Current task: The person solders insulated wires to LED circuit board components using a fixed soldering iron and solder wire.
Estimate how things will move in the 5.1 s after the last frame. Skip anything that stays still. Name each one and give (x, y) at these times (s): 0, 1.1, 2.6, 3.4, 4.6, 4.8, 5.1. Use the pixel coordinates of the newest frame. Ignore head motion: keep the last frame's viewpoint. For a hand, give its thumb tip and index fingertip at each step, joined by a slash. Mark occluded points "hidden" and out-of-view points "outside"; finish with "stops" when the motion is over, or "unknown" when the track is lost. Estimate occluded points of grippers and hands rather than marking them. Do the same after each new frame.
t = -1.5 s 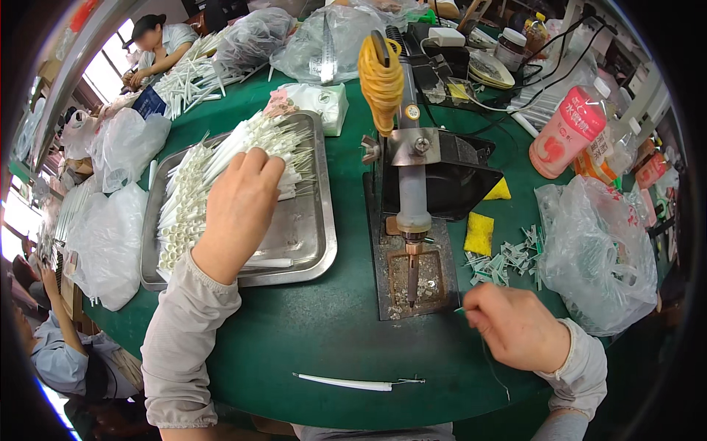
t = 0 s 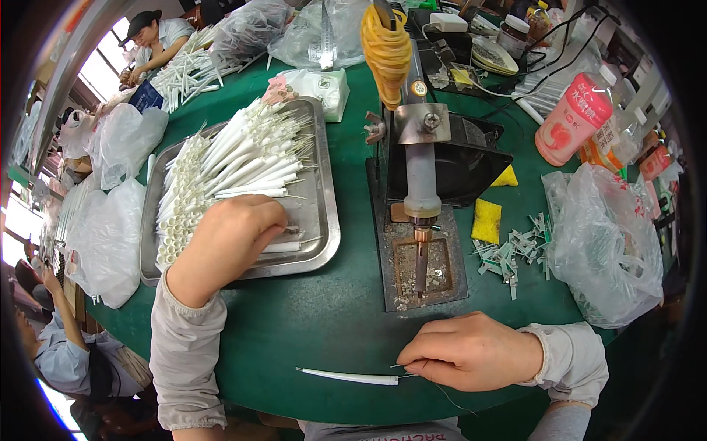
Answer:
thin solder wire: (447, 397) (442, 398) (435, 385) (437, 381) hidden hidden (460, 388)
white tube with wires: (285, 230) hidden (358, 345) (360, 319) hidden hidden hidden
small green circuit board: (397, 365) (399, 356) (404, 330) (401, 309) hidden hidden (410, 311)
left hand: (275, 233)/(278, 227) (373, 358)/(381, 351) (385, 346)/(384, 344) (388, 316)/(388, 315) (414, 301)/(409, 300) (400, 305)/(396, 304) (392, 317)/(388, 319)
right hand: (416, 368)/(413, 363) (411, 362)/(414, 350) (422, 333)/(415, 327) (436, 320)/(441, 309) (453, 326)/(453, 326) (440, 332)/(445, 322) (429, 329)/(440, 319)

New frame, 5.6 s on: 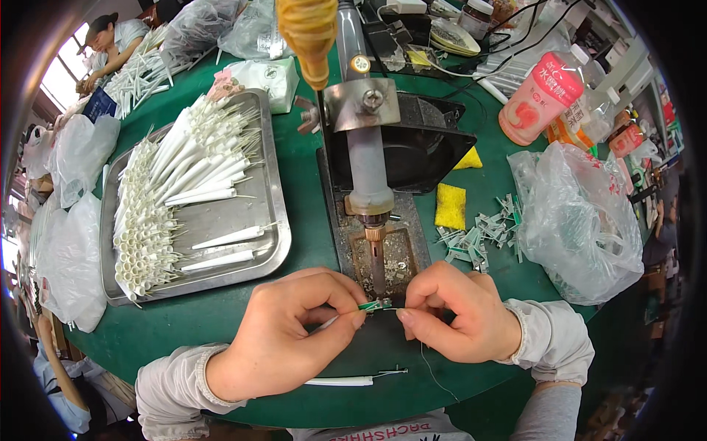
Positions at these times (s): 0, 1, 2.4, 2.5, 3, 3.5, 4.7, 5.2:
thin solder wire: (431, 373) (422, 372) (490, 332) (492, 332) (478, 332) (455, 388) (438, 371) (438, 371)
white tube with wires: (328, 323) hidden (316, 368) stops
white tube with wires: (231, 237) (231, 237) hidden hidden (251, 240) (308, 331) hidden hidden
small green circuit board: (373, 305) (372, 301) (381, 368) stops
left hand: (355, 321)/(355, 318) (357, 315)/(357, 316) (282, 269)/(284, 252) (260, 236)/(261, 218) (263, 252)/(257, 233) (335, 341)/(336, 331) (355, 353)/(354, 353) (355, 352)/(356, 353)
right hand: (401, 317)/(416, 305) (395, 314)/(412, 303) (452, 242)/(459, 235) (456, 237)/(464, 231) (461, 264)/(477, 252) (397, 359)/(408, 340) (389, 333)/(385, 326) (388, 338)/(383, 330)

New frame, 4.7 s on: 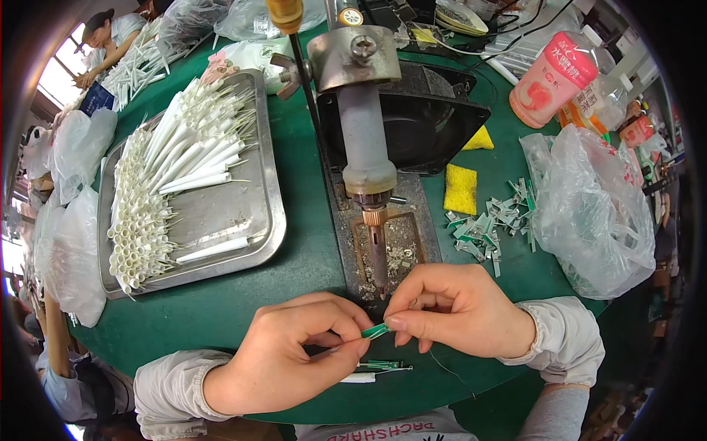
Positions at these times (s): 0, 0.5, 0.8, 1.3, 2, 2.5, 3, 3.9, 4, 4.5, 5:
thin solder wire: (446, 369) (446, 369) (447, 366) (428, 365) (421, 366) (418, 367) (420, 363) (509, 345) (512, 345) (518, 340) (502, 350)
white tube with wires: hidden hidden hidden hidden (334, 325) hidden hidden hidden hidden (337, 345) (305, 357)
small green circuit board: (376, 331) (375, 333) (377, 325) (376, 299) (380, 296) (374, 296) (370, 291) (376, 313) (375, 313) (375, 333) (376, 350)
left hand: (358, 348)/(356, 347) (358, 347)/(358, 348) (356, 341)/(358, 342) (357, 316)/(359, 316) (361, 315)/(361, 317) (359, 314)/(358, 317) (358, 308)/(356, 312) (353, 324)/(353, 329) (353, 325)/(353, 330) (356, 341)/(355, 341) (233, 187)/(235, 179)
right hand: (395, 327)/(390, 319) (394, 332)/(388, 323) (401, 311)/(396, 305) (420, 300)/(428, 292) (405, 308)/(427, 303) (401, 307)/(425, 305) (411, 300)/(428, 294) (493, 252)/(494, 243) (493, 249)/(494, 240) (496, 239)/(491, 226) (466, 271)/(469, 266)

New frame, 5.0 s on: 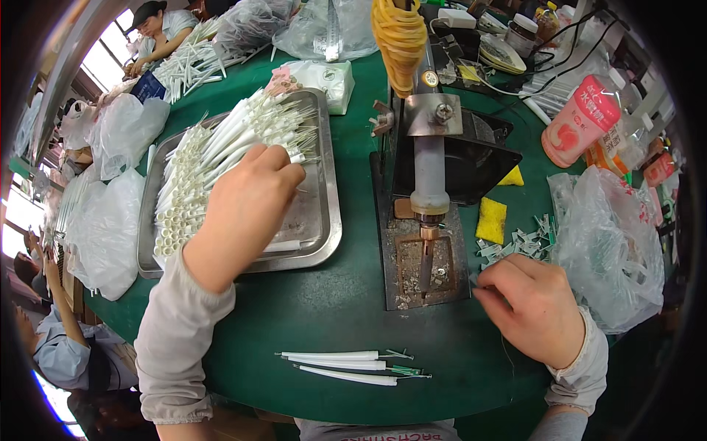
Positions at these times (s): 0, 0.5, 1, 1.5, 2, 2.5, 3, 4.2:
thin solder wire: (511, 364) (475, 380) (460, 388) (451, 392) (443, 385) (443, 387) (444, 388) (438, 373)
white tube with wires: hidden hidden hidden (337, 343) (360, 346) (358, 346) (358, 345) (366, 320)
small green circuit board: (473, 287) (417, 336) (405, 346) (408, 348) (403, 338) (402, 331) (401, 333) (409, 309)
left hand: (291, 196)/(295, 189) (320, 252)/(333, 245) (374, 341)/(383, 336) (378, 347)/(388, 351) (385, 354)/(391, 343) (386, 348)/(383, 342) (386, 346)/(385, 339) (391, 323)/(391, 320)
right hand: (488, 292)/(492, 287) (444, 347)/(440, 335) (425, 346)/(414, 337) (422, 356)/(420, 347) (426, 345)/(423, 335) (426, 336)/(418, 325) (424, 337)/(416, 327) (437, 323)/(446, 315)

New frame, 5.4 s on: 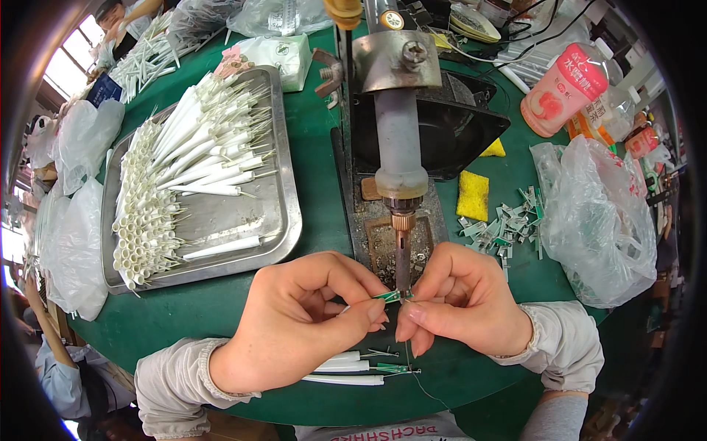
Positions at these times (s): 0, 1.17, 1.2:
thin solder wire: (414, 375) (504, 333) (506, 332)
small green circuit board: (387, 297) (373, 308) (375, 313)
left hand: (375, 309)/(367, 310) (356, 320)/(353, 323) (357, 325)/(354, 327)
right hand: (414, 311)/(422, 304) (477, 236)/(481, 227) (479, 235)/(483, 227)

